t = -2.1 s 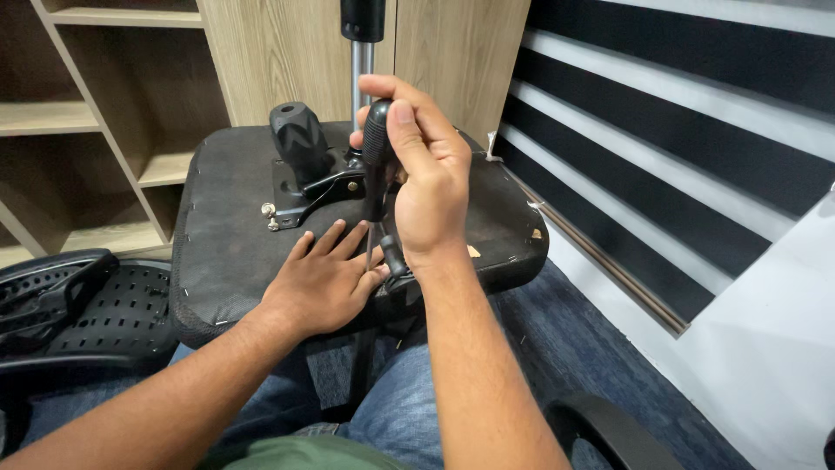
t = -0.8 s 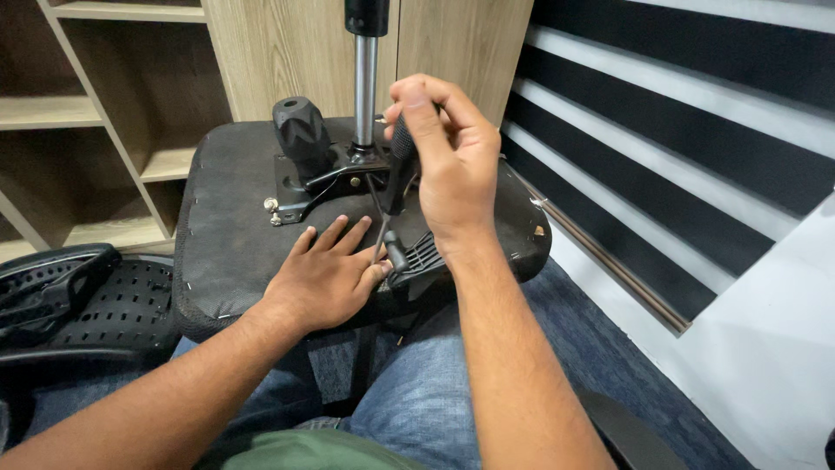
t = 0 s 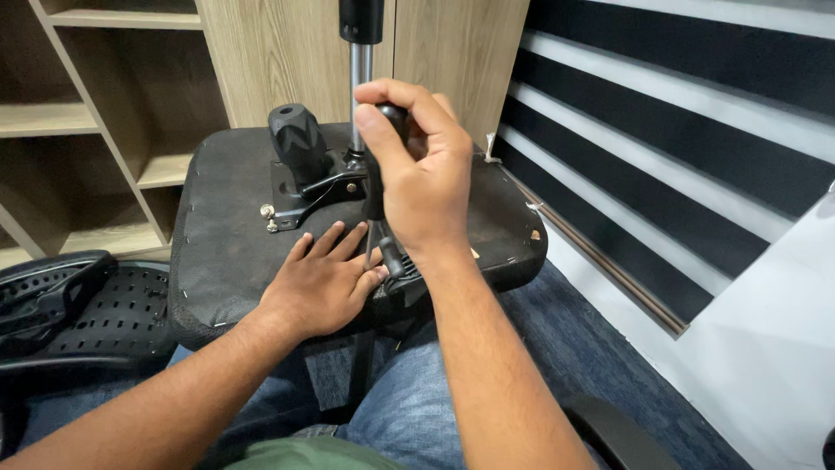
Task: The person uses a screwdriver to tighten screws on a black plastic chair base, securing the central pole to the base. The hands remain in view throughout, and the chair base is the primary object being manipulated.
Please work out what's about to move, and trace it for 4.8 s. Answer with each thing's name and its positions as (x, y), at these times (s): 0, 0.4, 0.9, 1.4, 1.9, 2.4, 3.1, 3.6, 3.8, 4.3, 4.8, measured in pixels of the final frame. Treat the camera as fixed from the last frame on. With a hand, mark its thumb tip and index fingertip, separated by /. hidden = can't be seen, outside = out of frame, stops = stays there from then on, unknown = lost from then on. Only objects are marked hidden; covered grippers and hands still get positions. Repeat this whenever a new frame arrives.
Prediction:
right hand: (357, 106)/(357, 90) (352, 106)/(360, 110) (355, 107)/(360, 107) (375, 95)/(357, 90) (404, 91)/(370, 86) (372, 108)/(351, 93) (404, 96)/(370, 95) (406, 96)/(376, 89) (385, 95)/(372, 89) (407, 89)/(375, 82) (383, 88)/(360, 77)

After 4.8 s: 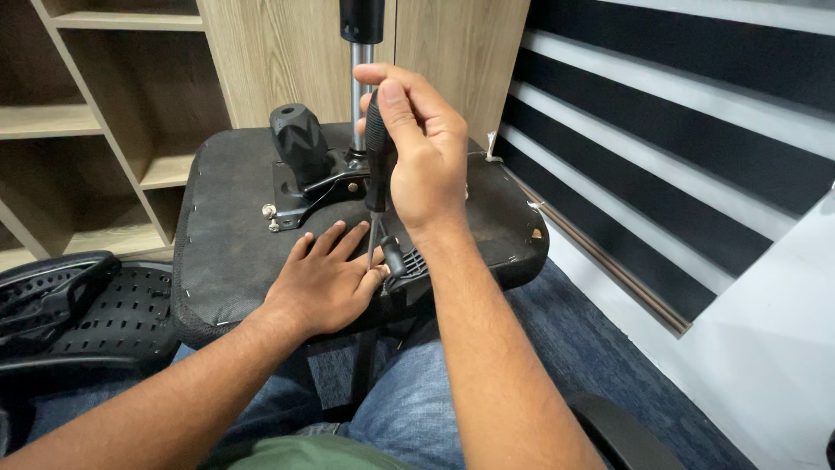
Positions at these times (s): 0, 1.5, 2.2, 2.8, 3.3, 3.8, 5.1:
right hand: (384, 86)/(361, 75) (349, 91)/(352, 87) (391, 93)/(359, 88) (383, 89)/(357, 84) (390, 82)/(371, 79) (367, 86)/(367, 86) (403, 74)/(369, 79)

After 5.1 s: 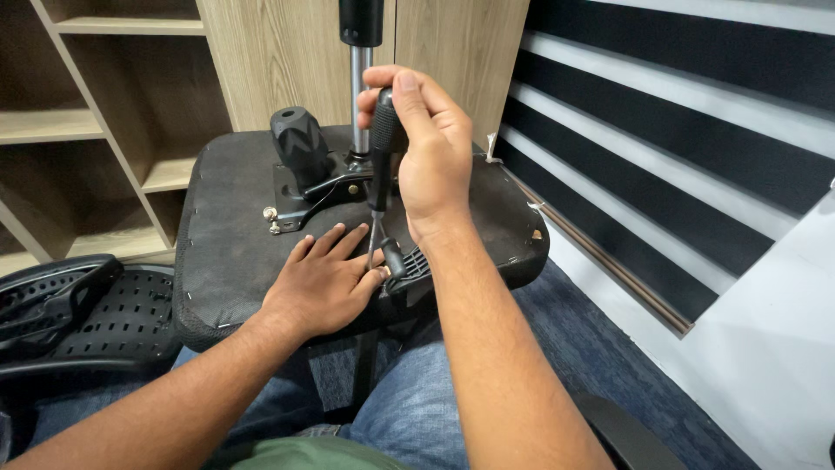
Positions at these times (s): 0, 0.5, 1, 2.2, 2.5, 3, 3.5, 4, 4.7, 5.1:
right hand: (401, 76)/(368, 82) (388, 85)/(360, 82) (380, 80)/(352, 81) (407, 79)/(376, 79) (375, 75)/(366, 71) (364, 81)/(367, 79) (359, 90)/(362, 87) (349, 92)/(355, 88) (353, 80)/(348, 80) (363, 84)/(358, 84)

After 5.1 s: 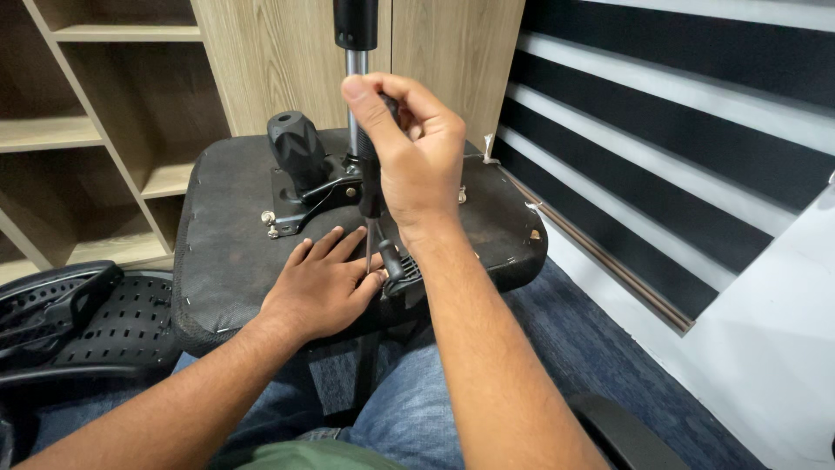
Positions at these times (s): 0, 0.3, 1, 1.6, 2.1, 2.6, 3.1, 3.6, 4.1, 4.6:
right hand: (358, 90)/(353, 90) (374, 84)/(334, 100) (363, 79)/(340, 100) (324, 98)/(328, 98) (362, 84)/(351, 79) (400, 83)/(372, 87) (381, 93)/(356, 99) (383, 87)/(351, 85) (392, 82)/(358, 86) (375, 87)/(348, 86)

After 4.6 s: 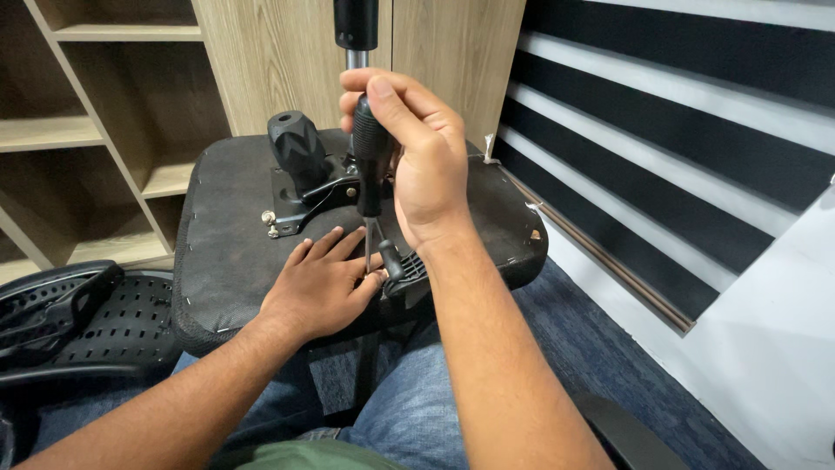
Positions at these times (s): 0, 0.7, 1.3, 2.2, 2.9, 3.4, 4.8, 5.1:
right hand: (375, 84)/(349, 83) (392, 80)/(363, 83) (359, 84)/(356, 86) (388, 74)/(360, 74) (415, 77)/(374, 86) (399, 80)/(364, 81) (381, 74)/(366, 68) (414, 72)/(379, 80)

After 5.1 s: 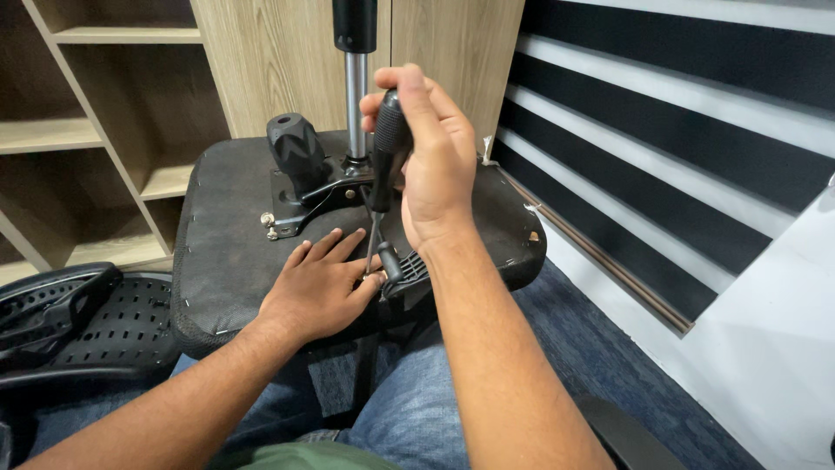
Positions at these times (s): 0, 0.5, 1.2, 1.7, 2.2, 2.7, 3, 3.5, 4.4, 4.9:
right hand: (412, 75)/(377, 83) (419, 72)/(380, 84) (354, 89)/(354, 87) (358, 79)/(353, 81) (385, 79)/(367, 78) (404, 76)/(373, 82) (391, 75)/(362, 74) (345, 82)/(338, 88) (378, 73)/(358, 74) (401, 75)/(360, 76)

